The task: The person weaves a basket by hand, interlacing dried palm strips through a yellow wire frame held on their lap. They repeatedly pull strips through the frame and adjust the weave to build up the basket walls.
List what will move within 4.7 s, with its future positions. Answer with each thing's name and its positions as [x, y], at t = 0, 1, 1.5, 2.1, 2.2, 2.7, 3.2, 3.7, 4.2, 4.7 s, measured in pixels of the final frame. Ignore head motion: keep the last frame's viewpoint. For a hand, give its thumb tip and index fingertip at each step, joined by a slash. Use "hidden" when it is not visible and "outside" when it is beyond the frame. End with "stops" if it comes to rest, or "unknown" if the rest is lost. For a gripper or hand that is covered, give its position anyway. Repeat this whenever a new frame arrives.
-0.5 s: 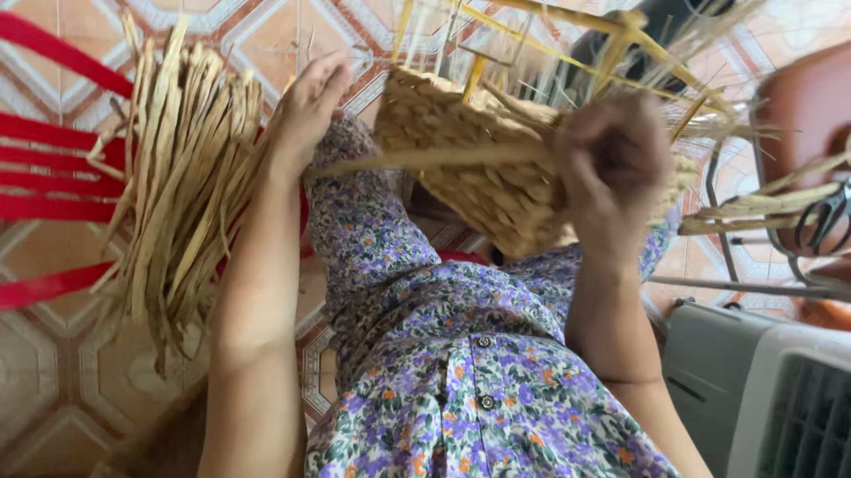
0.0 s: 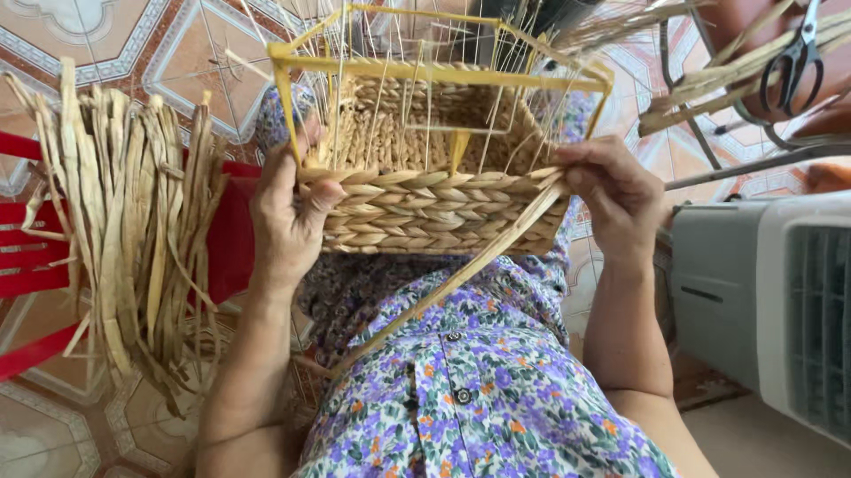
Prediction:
woven basket with yellow wire frame: [436, 153] [424, 144] [425, 141] [434, 139] [437, 133] [408, 83] [394, 47] [378, 54] [432, 38] outside
long dried palm strip: [452, 281] [441, 287] [443, 294] [457, 262] [453, 260] [417, 200] [401, 143] [376, 145] [423, 162] [322, 99]
black-handled scissors: [800, 50] [800, 50] [800, 50] [800, 50] [800, 50] [800, 50] [781, 69] [770, 63] [709, 80] outside
left hand: [340, 188]/[311, 120] [532, 170]/[522, 160] [545, 206]/[553, 186] [415, 136]/[422, 119] [344, 105]/[334, 76] [295, 76]/[286, 25] [268, 26]/[278, 3] [249, 27]/[262, 3] [293, 3]/outside outside
right hand: [571, 170]/[572, 150] [565, 165]/[573, 158] [552, 164]/[551, 155] [550, 139]/[564, 130] [552, 127]/[575, 108] [648, 67]/[679, 30] [758, 108]/[783, 95] [758, 83]/[786, 76] [689, 120]/[739, 62] [461, 18]/outside

